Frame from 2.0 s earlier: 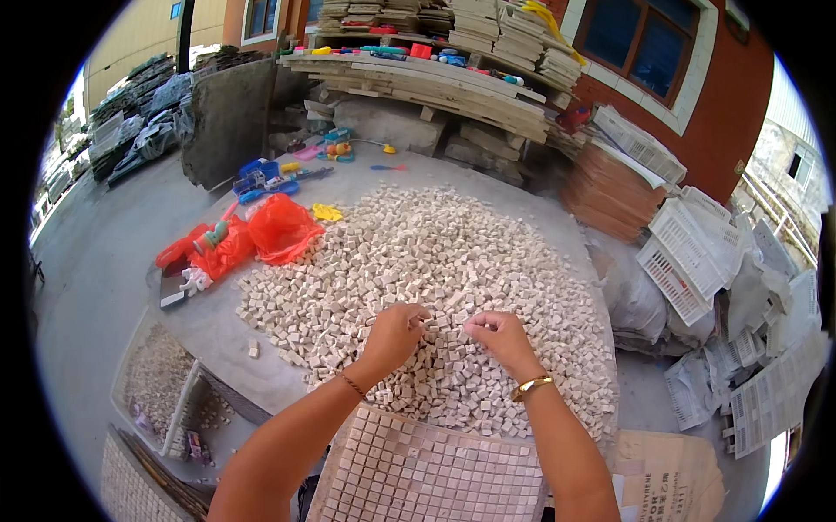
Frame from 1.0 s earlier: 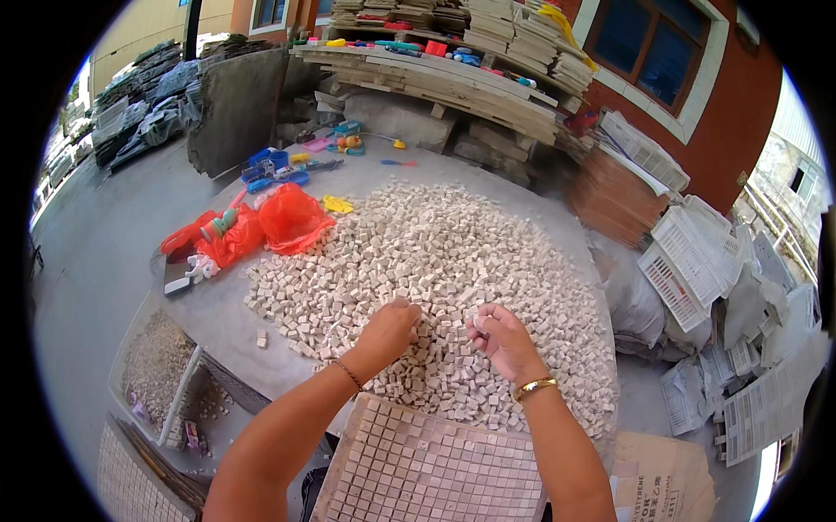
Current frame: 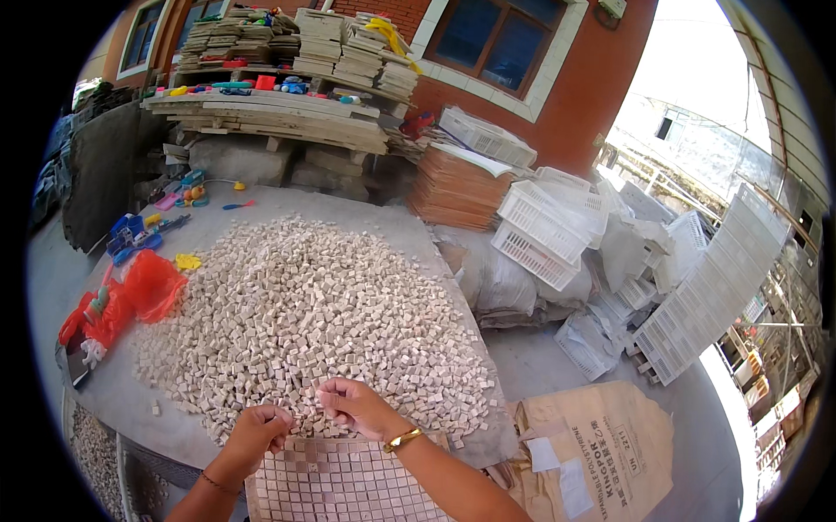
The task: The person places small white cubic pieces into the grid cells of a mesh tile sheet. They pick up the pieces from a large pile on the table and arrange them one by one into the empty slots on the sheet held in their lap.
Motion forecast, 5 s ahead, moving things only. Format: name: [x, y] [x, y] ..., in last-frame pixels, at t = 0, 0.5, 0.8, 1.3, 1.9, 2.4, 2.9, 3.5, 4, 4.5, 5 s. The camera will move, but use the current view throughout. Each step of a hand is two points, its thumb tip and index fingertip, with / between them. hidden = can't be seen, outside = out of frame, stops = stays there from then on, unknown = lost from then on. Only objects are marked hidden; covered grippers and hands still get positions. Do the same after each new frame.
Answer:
handful of small white stone cubes: [283, 424] [279, 422] [299, 396] [335, 342] [344, 335] [305, 332] [308, 330] [341, 341] [307, 342] [328, 344] [282, 404]
handful of small white stone cubes: [329, 402] [421, 389] [414, 377] [403, 345] [387, 339] [350, 327] [356, 329] [354, 329] [362, 366] [381, 365] [356, 369]
left hand: [287, 419]/[291, 427] [278, 410]/[286, 409] [303, 390]/[309, 391] [335, 337]/[336, 340] [346, 349]/[344, 339] [312, 325]/[303, 325] [311, 328]/[310, 327] [335, 351]/[337, 348] [310, 332]/[312, 336] [320, 355]/[324, 355] [289, 408]/[288, 397]
right hand: [322, 397]/[320, 397] [433, 375]/[408, 377] [407, 371]/[402, 375] [396, 345]/[396, 344] [379, 340]/[378, 337] [358, 329]/[356, 332] [355, 333]/[360, 332] [355, 333]/[357, 332] [354, 369]/[359, 367] [379, 348]/[364, 351] [342, 375]/[345, 373]

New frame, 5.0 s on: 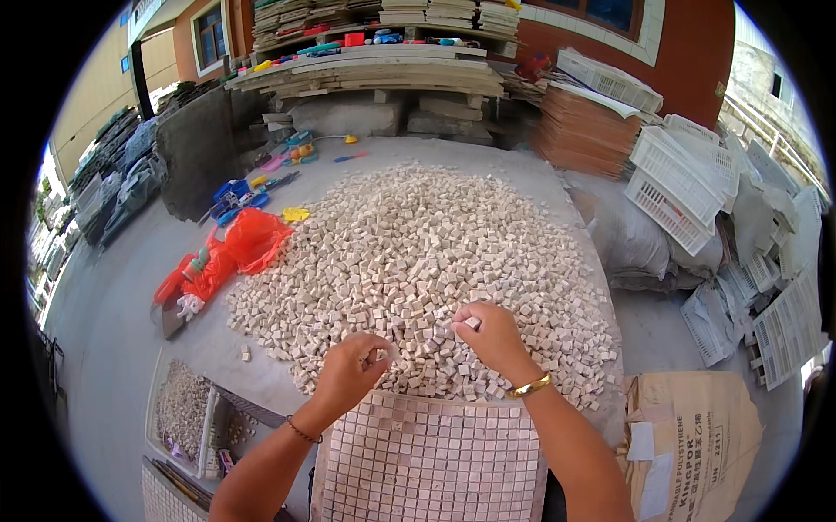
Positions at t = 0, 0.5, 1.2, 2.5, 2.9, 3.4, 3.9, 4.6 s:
handful of small white stone cubes: [380, 355] [391, 421] [374, 404] [380, 403] [378, 399] [380, 396] [370, 403] [318, 501]
handful of small white stone cubes: [469, 322] [423, 392] [432, 388] [414, 387] [427, 388] [430, 388] [427, 391] [422, 393]
left hand: [388, 359]/[388, 347] [394, 425]/[393, 417] [370, 410]/[379, 407] [382, 412]/[394, 391] [375, 411]/[385, 394] [378, 409]/[379, 407] [377, 402]/[378, 397] [312, 493]/[326, 487]
right hand: [453, 328]/[457, 325] [419, 398]/[421, 397] [421, 391]/[422, 379] [415, 392]/[408, 382] [420, 385]/[414, 386] [426, 391]/[422, 383] [423, 392]/[425, 390] [419, 395]/[418, 391]

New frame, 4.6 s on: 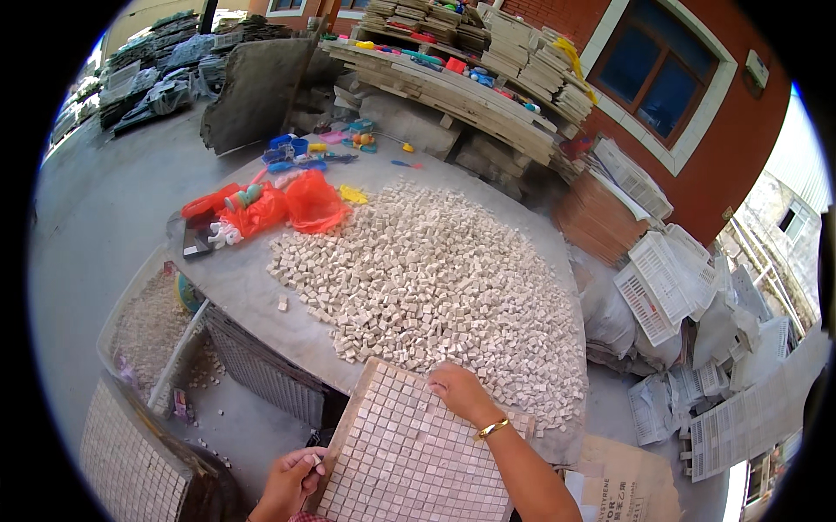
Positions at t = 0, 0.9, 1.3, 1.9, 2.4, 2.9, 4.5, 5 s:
handful of small white stone cubes: [316, 466] [313, 477] [308, 475] [318, 479] [322, 479] [328, 486] [314, 488] [318, 486]
handful of small white stone cubes: [435, 385] [426, 399] [458, 393] [457, 401] [447, 406] [448, 407] [432, 430] [447, 425]
left hand: [313, 457]/[327, 453] [309, 467]/[322, 466] [302, 470]/[316, 464] [316, 475]/[331, 470] [318, 473]/[333, 468] [323, 478]/[337, 474] [315, 486]/[326, 480] [320, 484]/[330, 478]
right hand: [432, 386]/[432, 383] [417, 400]/[420, 397] [447, 398]/[447, 393] [448, 405]/[445, 396] [438, 408]/[441, 403] [440, 411]/[443, 407] [424, 434]/[426, 431] [435, 432]/[434, 425]

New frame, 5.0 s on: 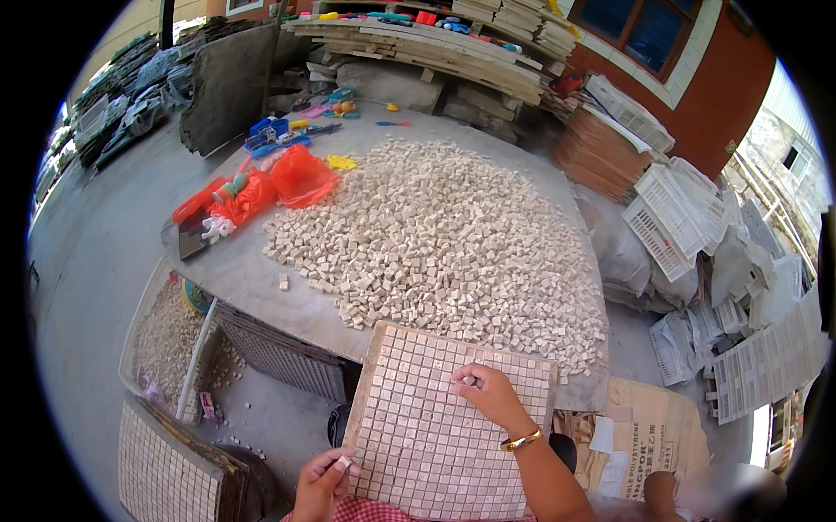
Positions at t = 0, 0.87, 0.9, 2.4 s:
handful of small white stone cubes: [344, 463] [357, 465] [358, 463] [313, 472]
handful of small white stone cubes: [468, 381] [487, 347] [487, 346] [493, 337]
left hand: [345, 461]/[355, 453] [360, 460]/[366, 451] [361, 460]/[367, 451] [317, 466]/[322, 457]
right hand: [456, 390]/[455, 383] [484, 353]/[479, 345] [483, 352]/[479, 345] [488, 345]/[490, 341]

